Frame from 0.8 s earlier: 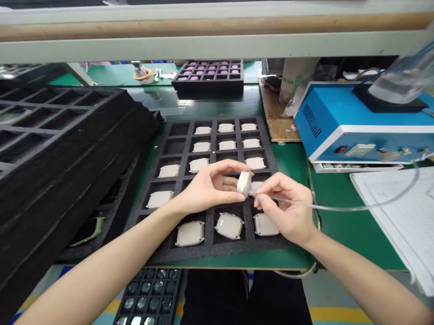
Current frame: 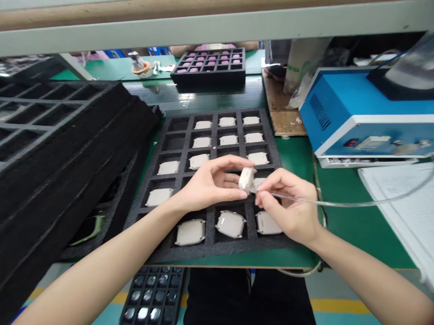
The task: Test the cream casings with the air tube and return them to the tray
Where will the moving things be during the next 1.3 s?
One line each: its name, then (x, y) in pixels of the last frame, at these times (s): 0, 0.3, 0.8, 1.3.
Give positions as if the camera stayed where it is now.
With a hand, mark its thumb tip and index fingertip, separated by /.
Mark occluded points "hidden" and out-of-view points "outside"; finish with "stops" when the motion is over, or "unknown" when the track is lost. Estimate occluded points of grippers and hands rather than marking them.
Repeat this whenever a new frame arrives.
cream watch casing: (246, 180) (246, 178) (242, 166) (291, 162)
clear air tube: (356, 204) (359, 202) (369, 214) (397, 218)
left hand: (246, 199)/(253, 168) (246, 193)/(252, 167) (241, 165)/(249, 155) (307, 155)/(303, 152)
right hand: (259, 194)/(261, 196) (258, 194)/(261, 195) (264, 206)/(266, 207) (264, 212)/(268, 213)

